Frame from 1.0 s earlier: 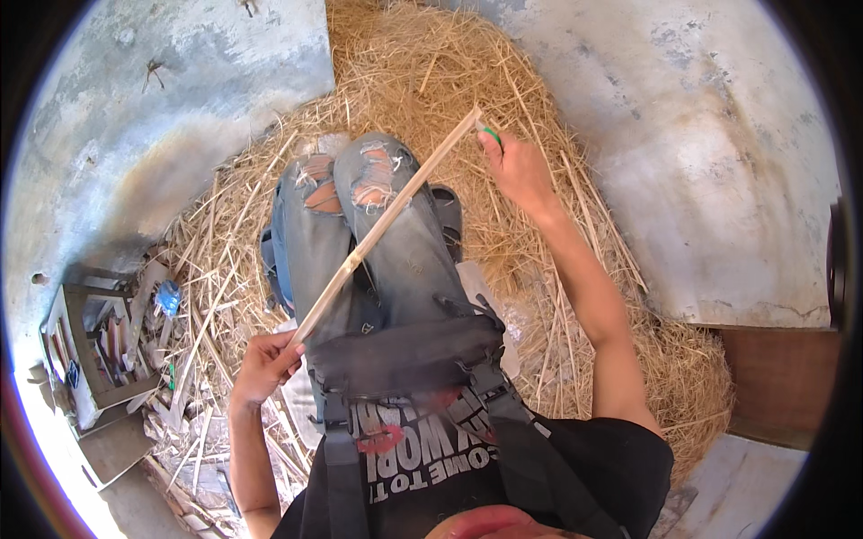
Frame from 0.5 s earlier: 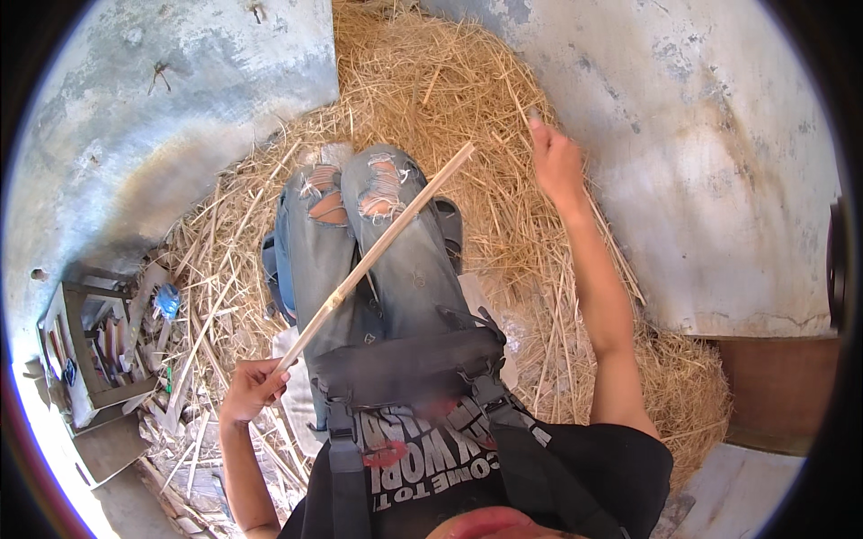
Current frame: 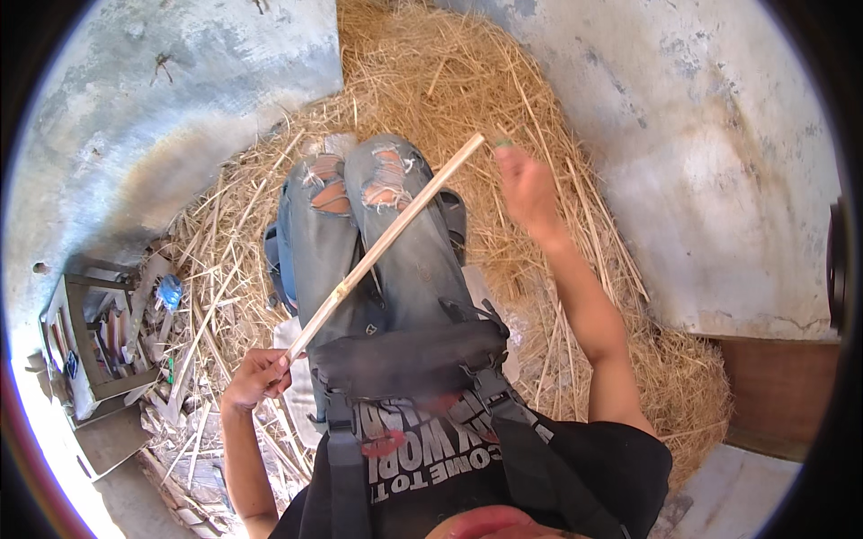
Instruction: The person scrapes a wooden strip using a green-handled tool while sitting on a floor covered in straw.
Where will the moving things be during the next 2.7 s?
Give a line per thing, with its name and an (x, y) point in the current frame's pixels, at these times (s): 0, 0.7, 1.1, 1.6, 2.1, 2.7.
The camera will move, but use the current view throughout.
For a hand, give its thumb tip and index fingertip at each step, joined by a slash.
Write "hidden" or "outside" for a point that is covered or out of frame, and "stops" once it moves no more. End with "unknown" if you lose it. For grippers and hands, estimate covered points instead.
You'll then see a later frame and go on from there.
long wooden strip: (384, 241) (412, 219) (413, 212) (381, 251) (421, 207) (382, 256)
green-handled scraping knife: (503, 143) (425, 223) (424, 220) (423, 221) (423, 221) hidden
left hand: (286, 360)/(301, 360) (318, 331)/(320, 317) (325, 324)/(327, 305) (281, 369)/(287, 352) (322, 318)/(322, 299) (271, 363)/(272, 344)
right hand: (490, 156)/(499, 175) (412, 233)/(434, 233) (415, 227)/(441, 228) (553, 123)/(554, 147) (417, 228)/(436, 232) (552, 135)/(553, 155)

